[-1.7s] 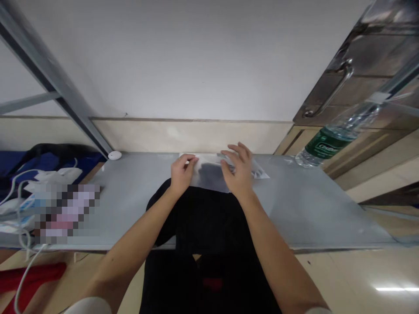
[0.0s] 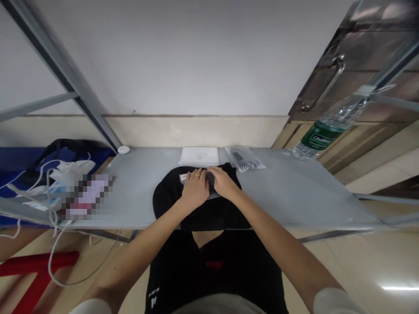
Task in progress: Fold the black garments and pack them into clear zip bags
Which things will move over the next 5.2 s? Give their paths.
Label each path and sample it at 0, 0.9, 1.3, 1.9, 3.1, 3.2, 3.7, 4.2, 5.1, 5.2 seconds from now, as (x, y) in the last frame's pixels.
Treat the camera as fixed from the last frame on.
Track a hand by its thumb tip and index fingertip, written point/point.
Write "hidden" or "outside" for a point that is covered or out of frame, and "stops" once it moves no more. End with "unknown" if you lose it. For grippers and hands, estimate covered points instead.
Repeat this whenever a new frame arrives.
clear zip bag with a black garment inside: (204, 184) (204, 185) (206, 186) (208, 182) (244, 156) (246, 155) (243, 155) (248, 154) stops
black garment: (211, 211) (211, 211) (211, 211) (211, 211) (211, 211) (211, 211) (211, 211) (211, 211) (216, 200) (217, 200)
left hand: (206, 181)/(207, 171) (202, 183)/(200, 173) (186, 182)/(179, 176) (182, 163)/(180, 156) (184, 174)/(187, 175) (184, 174)/(187, 175) (184, 175)/(187, 176) (164, 172)/(163, 173) (200, 172)/(201, 168) (215, 178)/(215, 174)
right hand: (215, 178)/(204, 169) (213, 180)/(213, 168) (219, 174)/(224, 164) (222, 179)/(221, 175) unknown

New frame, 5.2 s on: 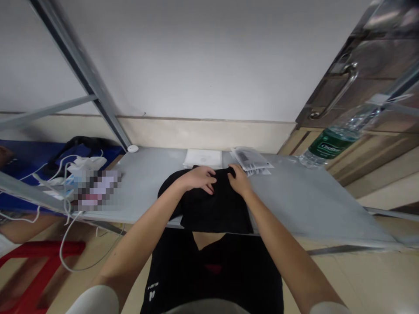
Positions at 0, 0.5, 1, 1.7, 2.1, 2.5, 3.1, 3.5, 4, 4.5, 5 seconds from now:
black garment: (216, 201) (215, 200) (214, 196) (213, 200) (213, 195) (205, 194) (206, 191) (207, 188) (220, 187) (217, 191) (214, 187)
left hand: (216, 180)/(217, 176) (195, 174)/(193, 167) (192, 165)/(189, 166) (182, 178)/(184, 175) (177, 209)/(188, 205) (183, 189)/(178, 182) (193, 186)/(195, 177) (179, 179)/(187, 166) (214, 180)/(224, 177) (210, 180)/(201, 183) (211, 173)/(209, 170)
right hand: (229, 173)/(227, 165) (233, 169)/(228, 167) (233, 158)/(232, 156) (243, 173)/(243, 171) (244, 205)/(239, 210) (218, 200)/(210, 192) (207, 208)/(200, 197) (208, 203)/(203, 195) (230, 190)/(229, 187) (228, 184)/(228, 181) (225, 180)/(220, 179)

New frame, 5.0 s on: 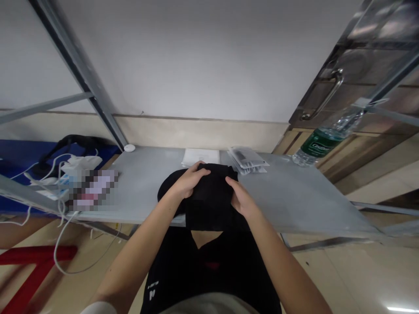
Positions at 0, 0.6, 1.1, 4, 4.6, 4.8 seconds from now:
black garment: (214, 184) (220, 183) (222, 164) (214, 164) (208, 170) (210, 169)
clear zip bag with a printed logo: (201, 156) (201, 156) (201, 155) (212, 155) (208, 167) (209, 169)
left hand: (211, 171)/(209, 168) (196, 165)/(196, 162) (197, 161)/(198, 162) (212, 157)/(210, 161) (202, 151)/(201, 155) (199, 146)/(200, 151)
right hand: (224, 177)/(219, 177) (226, 179)/(225, 177) (226, 164)/(226, 163) (215, 163)/(215, 158) (224, 167)/(222, 159) (229, 161)/(228, 160)

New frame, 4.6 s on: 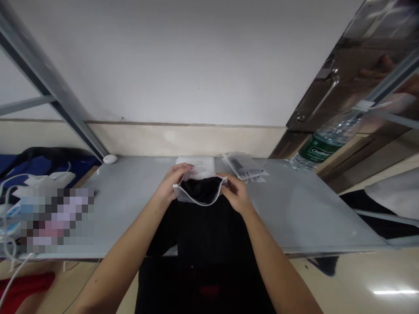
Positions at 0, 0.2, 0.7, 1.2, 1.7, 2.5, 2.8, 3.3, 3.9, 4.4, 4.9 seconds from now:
black garment: (201, 188) (204, 187) (207, 184) (209, 187) (214, 189) (211, 194) (210, 190) (204, 194) (198, 203) (202, 205) (194, 192)
clear zip bag with a printed logo: (200, 189) (202, 189) (206, 186) (209, 186) (213, 188) (211, 193) (210, 190) (204, 194) (198, 202) (202, 204) (194, 192)
left hand: (194, 167)/(192, 170) (189, 161)/(191, 165) (198, 176)/(197, 177) (194, 174)/(192, 182) (214, 184)/(216, 186) (199, 175)/(200, 171) (193, 169)/(191, 175) (185, 177)/(185, 177) (186, 184)/(189, 183) (185, 184)/(188, 187) (166, 174)/(168, 178)
right hand: (220, 184)/(217, 174) (225, 175)/(224, 172) (226, 174)/(224, 171) (231, 171)/(231, 171) (228, 173)/(225, 173) (238, 173)/(233, 173) (240, 173)/(236, 176) (226, 178)/(222, 174) (190, 178)/(187, 182) (193, 182)/(192, 189) (219, 182)/(219, 187)

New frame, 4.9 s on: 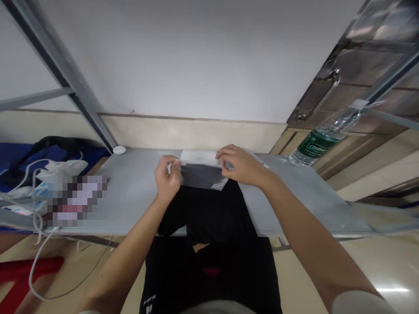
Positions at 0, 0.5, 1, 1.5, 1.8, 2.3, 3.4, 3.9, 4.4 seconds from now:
black garment: (202, 176) (210, 209) (210, 210) (209, 210) (208, 210) (206, 209) (244, 156) (243, 157) hidden
clear zip bag with a printed logo: (202, 176) (210, 208) (209, 209) (209, 209) (208, 210) (206, 209) (245, 155) (244, 155) hidden
left hand: (177, 160)/(178, 164) (180, 191)/(182, 204) (211, 206)/(212, 192) (205, 211)/(207, 195) (200, 214)/(199, 196) (185, 196)/(183, 189) (192, 181)/(195, 184) stops
right hand: (224, 169)/(224, 173) (240, 211)/(239, 213) (215, 205)/(207, 190) (215, 203)/(213, 189) (216, 204)/(214, 189) (216, 204)/(217, 188) (250, 157)/(253, 153) (252, 153)/(254, 147) unknown

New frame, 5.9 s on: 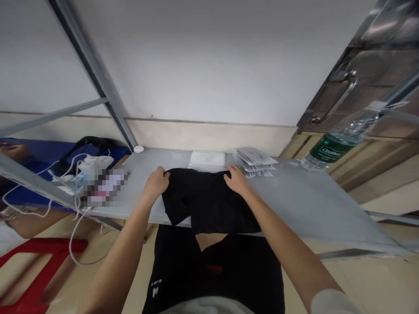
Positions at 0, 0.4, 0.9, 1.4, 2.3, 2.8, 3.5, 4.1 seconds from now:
black garment: (219, 202) (220, 202) (221, 201) (219, 196) (215, 198) (210, 195) (207, 194) (207, 193)
left hand: (167, 173)/(166, 174) (189, 173)/(190, 167) (215, 174)/(212, 175) (200, 163)/(199, 158) (183, 210)/(193, 207) (206, 196)/(209, 188) (195, 186)/(191, 176) (194, 195)/(198, 183)
right hand: (226, 174)/(224, 168) (232, 173)/(226, 167) (235, 169)/(229, 168) (237, 164)/(234, 160) (242, 205)/(235, 203) (214, 198)/(211, 185) (216, 202)/(203, 193) (214, 205)/(203, 200)

